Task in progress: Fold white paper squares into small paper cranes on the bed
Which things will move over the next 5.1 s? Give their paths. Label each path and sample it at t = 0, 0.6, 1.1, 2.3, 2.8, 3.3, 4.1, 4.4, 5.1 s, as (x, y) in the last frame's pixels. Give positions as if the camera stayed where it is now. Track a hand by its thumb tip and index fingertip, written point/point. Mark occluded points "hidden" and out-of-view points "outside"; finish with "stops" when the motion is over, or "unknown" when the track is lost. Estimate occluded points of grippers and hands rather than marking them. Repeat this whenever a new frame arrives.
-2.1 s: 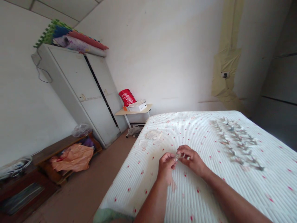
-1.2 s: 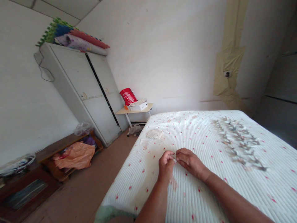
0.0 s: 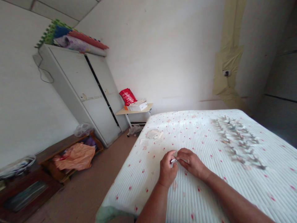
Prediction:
left hand: (174, 163)/(176, 152) (174, 163)/(175, 151) (174, 162)/(175, 151) (174, 164)/(177, 163) (174, 165)/(178, 163) (176, 166)/(178, 164) (177, 167)/(177, 164) (176, 166)/(178, 162) (178, 164)/(178, 166)
right hand: (178, 159)/(177, 162) (177, 158)/(177, 161) (178, 159)/(177, 160) (182, 161)/(179, 161) (183, 160)/(180, 163) (183, 162)/(181, 165) (184, 164)/(182, 167) (184, 165)/(182, 167) (181, 163)/(182, 164)

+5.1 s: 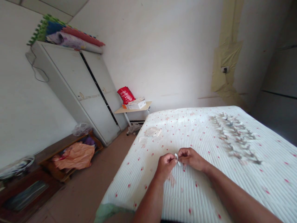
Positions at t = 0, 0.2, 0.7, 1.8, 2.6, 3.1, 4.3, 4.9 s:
small folded white paper: (177, 159) (177, 159) (177, 160) (176, 158) (175, 158) (175, 158) (173, 157) (173, 154)

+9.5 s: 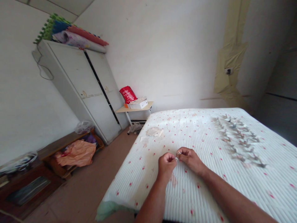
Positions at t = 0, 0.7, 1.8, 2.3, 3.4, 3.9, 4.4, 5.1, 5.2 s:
small folded white paper: (177, 157) (177, 156) (177, 158) (179, 164) (180, 166) (180, 165) (180, 166) (177, 163) (176, 163)
left hand: (176, 160)/(175, 161) (177, 159)/(176, 160) (174, 159)/(175, 159) (175, 166)/(178, 169) (175, 171)/(179, 171) (176, 171)/(179, 171) (179, 173)/(181, 167) (174, 168)/(177, 162) (173, 166)/(175, 163)
right hand: (177, 155)/(178, 157) (179, 152)/(179, 155) (180, 159)/(179, 159) (183, 166)/(181, 168) (189, 163)/(184, 159) (184, 161)/(183, 157) stops

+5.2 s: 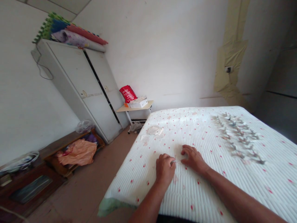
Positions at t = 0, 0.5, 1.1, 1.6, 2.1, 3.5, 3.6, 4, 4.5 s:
small folded white paper: (176, 161) (179, 163) (179, 163) (180, 163) (179, 161) (181, 161) (181, 160) (179, 151) (182, 153)
left hand: (173, 164)/(176, 161) (176, 165)/(179, 164) (176, 162)/(177, 163) (177, 162)/(177, 161) (175, 162)/(178, 162) (177, 162)/(178, 162) (176, 161)/(177, 161) (177, 154)/(177, 156) (182, 157)/(181, 160)
right hand: (185, 161)/(183, 156) (186, 161)/(183, 162) (185, 159)/(182, 162) (184, 159)/(183, 161) (185, 158)/(183, 159) (187, 159)/(183, 156) (187, 157)/(183, 152) (182, 152)/(181, 153) (181, 151)/(185, 156)

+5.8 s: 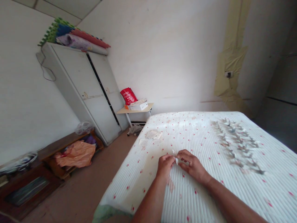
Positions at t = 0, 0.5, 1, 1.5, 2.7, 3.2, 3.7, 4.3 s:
small folded white paper: (176, 159) (175, 161) (174, 160) (175, 162) (175, 164) stops
left hand: (175, 158)/(176, 161) (175, 160)/(175, 163) (174, 161)/(174, 163) (176, 164)/(174, 167) (173, 160)/(173, 167) stops
right hand: (181, 163)/(176, 160) (181, 166)/(173, 159) (179, 165)/(173, 160) (178, 163)/(175, 163) (178, 160)/(177, 166) (177, 164)/(175, 163) (177, 166)/(173, 167) (178, 164)/(174, 165)

